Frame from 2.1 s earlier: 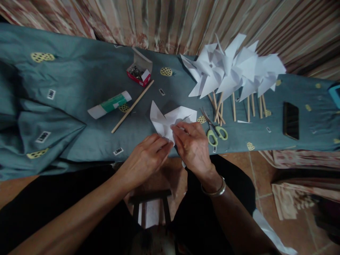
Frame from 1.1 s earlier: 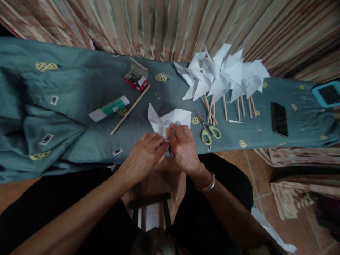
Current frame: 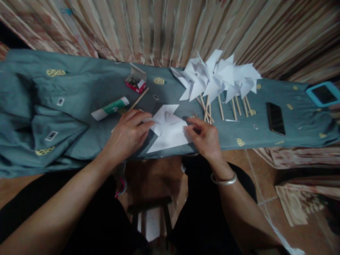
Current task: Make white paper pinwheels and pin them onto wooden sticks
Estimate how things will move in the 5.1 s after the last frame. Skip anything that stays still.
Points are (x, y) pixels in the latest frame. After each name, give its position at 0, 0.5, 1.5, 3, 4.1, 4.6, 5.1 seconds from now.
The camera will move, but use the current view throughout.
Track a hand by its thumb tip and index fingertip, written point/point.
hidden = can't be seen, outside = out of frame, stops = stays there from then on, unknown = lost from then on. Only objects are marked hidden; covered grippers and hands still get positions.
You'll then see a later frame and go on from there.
white paper pinwheel: (167, 128) (167, 129) (166, 128) (162, 125) stops
left hand: (149, 127)/(156, 125) (164, 150)/(166, 147) (161, 148)/(162, 149) (162, 148)/(165, 147) (162, 148)/(165, 148) (162, 148)/(164, 148) (159, 146)/(162, 144)
right hand: (186, 127)/(185, 120) (188, 134)/(187, 128) (177, 134)/(174, 128) (168, 130)/(163, 126) (167, 130)/(163, 126) (167, 130)/(160, 128) (170, 136)/(161, 131)

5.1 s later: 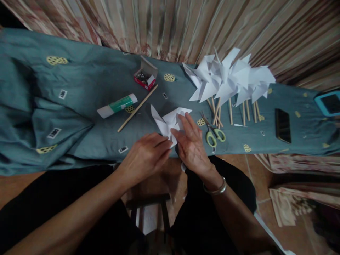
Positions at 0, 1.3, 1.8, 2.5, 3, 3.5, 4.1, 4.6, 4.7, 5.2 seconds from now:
left hand: (169, 149)/(171, 147) (168, 136)/(172, 132) (171, 136)/(175, 133) (170, 137)/(174, 135) (170, 137)/(174, 135) (170, 137)/(173, 136) (171, 137)/(175, 137) (143, 124)/(147, 119) (147, 127)/(148, 123) (165, 130)/(168, 127)

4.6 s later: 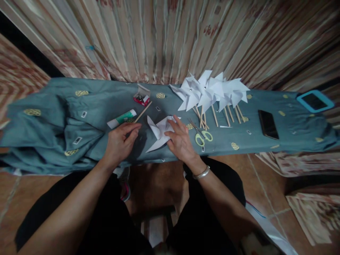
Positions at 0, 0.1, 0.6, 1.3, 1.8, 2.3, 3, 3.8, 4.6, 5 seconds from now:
white paper pinwheel: (161, 133) (161, 132) (162, 132) (160, 130) (156, 131) (156, 132) (155, 133) (159, 135) (168, 140) (169, 140)
left hand: (140, 129)/(144, 127) (143, 132)/(144, 130) (157, 133)/(160, 131) (164, 134)/(161, 128) (163, 135)/(157, 130) (162, 136)/(158, 131) (161, 136)/(155, 129) (162, 138)/(157, 134) (172, 142)/(166, 137) (172, 143)/(166, 140)
right hand: (170, 139)/(163, 137) (170, 139)/(163, 137) (171, 139)/(163, 136) (168, 149)/(161, 132) (165, 152)/(159, 134) (165, 154)/(157, 136) (163, 155)/(156, 136) (175, 137)/(181, 119) (171, 141)/(172, 140) (171, 142)/(173, 141)

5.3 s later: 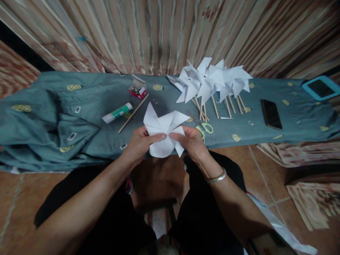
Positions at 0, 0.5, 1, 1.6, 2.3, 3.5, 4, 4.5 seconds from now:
white paper pinwheel: (166, 132) (163, 130) (157, 123) (165, 129) (165, 130) (164, 134) (164, 134) (135, 119)
left hand: (170, 136)/(165, 132) (166, 132)/(161, 128) (158, 125)/(155, 121) (168, 132)/(162, 128) (170, 134)/(164, 130) (167, 138)/(165, 133) (166, 137)/(163, 132) (138, 119)/(133, 119)
right hand: (169, 134)/(171, 136) (170, 132)/(170, 130) (177, 136)/(175, 127) (173, 138)/(168, 136) (171, 134)/(167, 135) (169, 137)/(169, 134) (168, 137)/(168, 133) (173, 126)/(172, 117)

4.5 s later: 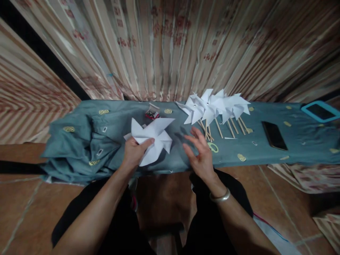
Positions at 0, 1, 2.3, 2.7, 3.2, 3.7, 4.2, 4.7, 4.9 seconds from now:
white paper pinwheel: (153, 139) (103, 125) (103, 122) (103, 121) (102, 122) (101, 122) (109, 123) (143, 126) (149, 126)
small metal thumbtack: hidden hidden hidden hidden hidden hidden (160, 123) (173, 138) (173, 140)
left hand: (156, 140)/(150, 139) (107, 125)/(103, 122) (106, 122)/(101, 119) (106, 122)/(102, 120) (105, 122)/(101, 120) (104, 121)/(100, 119) (111, 123)/(108, 121) (146, 126)/(142, 125) (151, 126)/(147, 125)
right hand: (185, 146)/(183, 138) (156, 129)/(155, 129) (149, 114)/(150, 113) (151, 115)/(151, 114) (151, 115)/(152, 115) (151, 114)/(151, 115) (161, 123)/(160, 125) (173, 141)/(171, 141) (173, 140)/(171, 141)

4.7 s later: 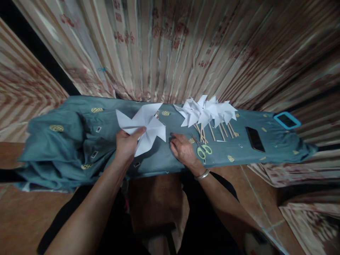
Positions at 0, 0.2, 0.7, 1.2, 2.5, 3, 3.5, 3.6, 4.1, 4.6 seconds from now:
white paper pinwheel: (144, 127) (150, 127) (153, 130) (162, 135) (164, 138) (164, 139) (165, 142) (166, 142) (165, 143) (165, 145)
left hand: (148, 128)/(143, 126) (153, 128)/(148, 126) (156, 130)/(153, 130) (165, 136)/(162, 133) (168, 140)/(165, 137) (168, 141)/(165, 137) (169, 143)/(165, 139) (169, 143)/(165, 139) (169, 144)/(164, 140) (169, 146)/(163, 142)
right hand: (171, 143)/(169, 143) (171, 141)/(169, 143) (173, 145)/(171, 145) (173, 141)/(171, 142) (170, 142)/(170, 142) (170, 142)/(170, 142) (169, 144)/(170, 143) (169, 144)/(170, 144) (169, 144)/(173, 134) (170, 147)/(172, 133)

